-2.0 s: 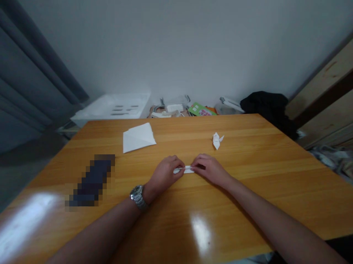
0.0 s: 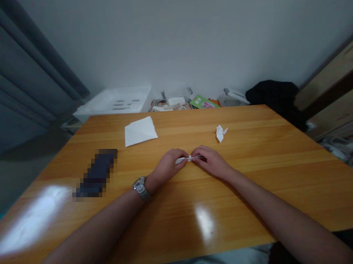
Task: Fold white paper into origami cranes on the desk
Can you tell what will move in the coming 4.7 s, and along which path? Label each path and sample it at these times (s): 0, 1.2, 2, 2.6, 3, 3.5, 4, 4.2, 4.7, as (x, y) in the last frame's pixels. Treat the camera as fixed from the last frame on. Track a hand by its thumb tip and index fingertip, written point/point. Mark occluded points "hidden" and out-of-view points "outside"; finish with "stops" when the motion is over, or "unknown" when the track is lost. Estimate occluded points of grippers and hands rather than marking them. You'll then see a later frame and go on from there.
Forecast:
partly folded white origami paper: (189, 158) (190, 157) (191, 159) (193, 163) (194, 164) (194, 159) (191, 159) (190, 164) (188, 169)
left hand: (187, 160)/(188, 159) (188, 167)/(192, 161) (193, 172)/(195, 162) (195, 176)/(197, 164) (194, 175)/(196, 162) (192, 166)/(197, 162) (195, 162)/(192, 160) stops
right hand: (193, 159)/(193, 160) (195, 160)/(193, 161) (202, 156)/(193, 151) (196, 156)/(194, 149) (197, 155)/(196, 148) (197, 155)/(199, 148) (193, 159)/(195, 158) (196, 155)/(195, 159) (195, 156)/(196, 162)

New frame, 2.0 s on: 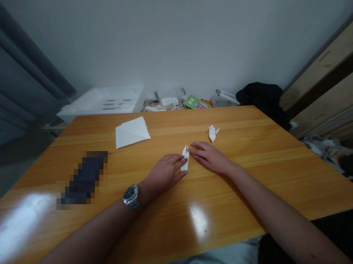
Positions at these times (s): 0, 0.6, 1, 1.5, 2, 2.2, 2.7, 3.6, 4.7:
partly folded white origami paper: (185, 160) (187, 163) (187, 164) (188, 159) (184, 159) (183, 164) (182, 170) (181, 171) (186, 165)
left hand: (186, 172)/(189, 162) (189, 176)/(190, 164) (188, 176)/(189, 162) (186, 167)/(190, 163) (188, 162)/(185, 161) stops
right hand: (195, 156)/(187, 152) (190, 156)/(188, 149) (191, 156)/(189, 149) (191, 155)/(193, 148) (187, 159)/(188, 158) (190, 155)/(189, 159) (189, 156)/(189, 162) (188, 157)/(190, 164) (189, 156)/(192, 161)

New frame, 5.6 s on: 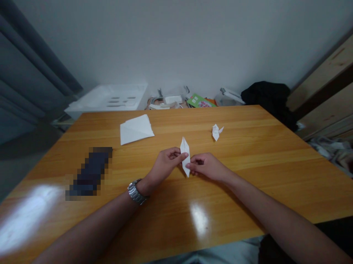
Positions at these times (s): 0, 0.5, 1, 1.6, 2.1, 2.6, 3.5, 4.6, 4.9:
left hand: (189, 154)/(186, 158) (187, 152)/(182, 159) (187, 162)/(191, 152) (190, 169)/(193, 156) (188, 171)/(192, 162) (188, 173)/(194, 165) (186, 167)/(188, 163) stops
right hand: (186, 166)/(190, 171) (185, 166)/(186, 166) (191, 162)/(189, 156) (194, 160)/(193, 155) (195, 163)/(190, 160) (196, 163)/(189, 159) (193, 165)/(188, 162) (191, 161)/(189, 161) (191, 164)/(189, 164)

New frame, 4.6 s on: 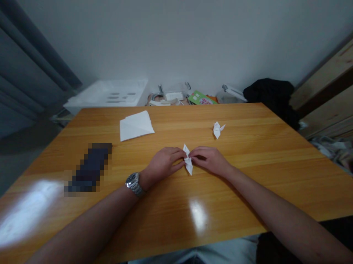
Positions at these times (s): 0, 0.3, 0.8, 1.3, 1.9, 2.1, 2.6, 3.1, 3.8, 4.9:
left hand: (186, 163)/(187, 159) (186, 162)/(187, 160) (187, 160)/(186, 159) (186, 158)/(186, 158) (185, 156)/(183, 156) (185, 157)/(185, 155) (188, 161)/(190, 155) (188, 161)/(190, 152) (185, 162)/(188, 157) (180, 166)/(189, 154)
right hand: (192, 159)/(189, 159) (191, 162)/(189, 162) (189, 160)/(188, 160) (190, 158)/(188, 159) (190, 157)/(191, 154) (190, 156)/(188, 152) (192, 155)/(186, 150) (193, 156)/(185, 148) (196, 155)/(189, 154) (195, 159)/(188, 149)

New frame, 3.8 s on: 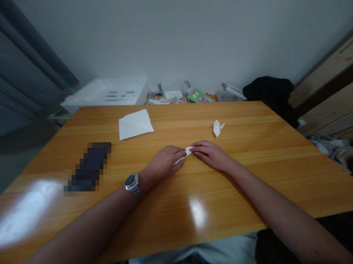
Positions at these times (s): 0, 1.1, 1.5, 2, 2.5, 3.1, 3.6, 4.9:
left hand: (184, 160)/(188, 156) (180, 164)/(189, 152) (181, 164)/(191, 154) (181, 164)/(191, 155) (186, 167)/(190, 155) (186, 167)/(190, 156) (187, 166)/(189, 156) (184, 158)/(184, 157)
right hand: (195, 153)/(189, 152) (195, 157)/(188, 148) (195, 158)/(187, 148) (194, 165)/(187, 149) (192, 163)/(185, 147) (195, 157)/(190, 142) (195, 156)/(188, 144) (193, 155)/(190, 156)

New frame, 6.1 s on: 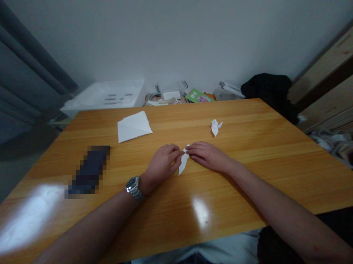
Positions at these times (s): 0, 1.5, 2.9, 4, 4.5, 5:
partly folded white origami paper: (184, 159) (186, 160) (186, 157) (186, 152) (187, 151) (189, 152)
right hand: (191, 157)/(185, 155) (190, 160)/(188, 159) (189, 160)/(189, 162) (189, 156)/(189, 155) (189, 155)/(190, 149) (189, 155)/(189, 151)

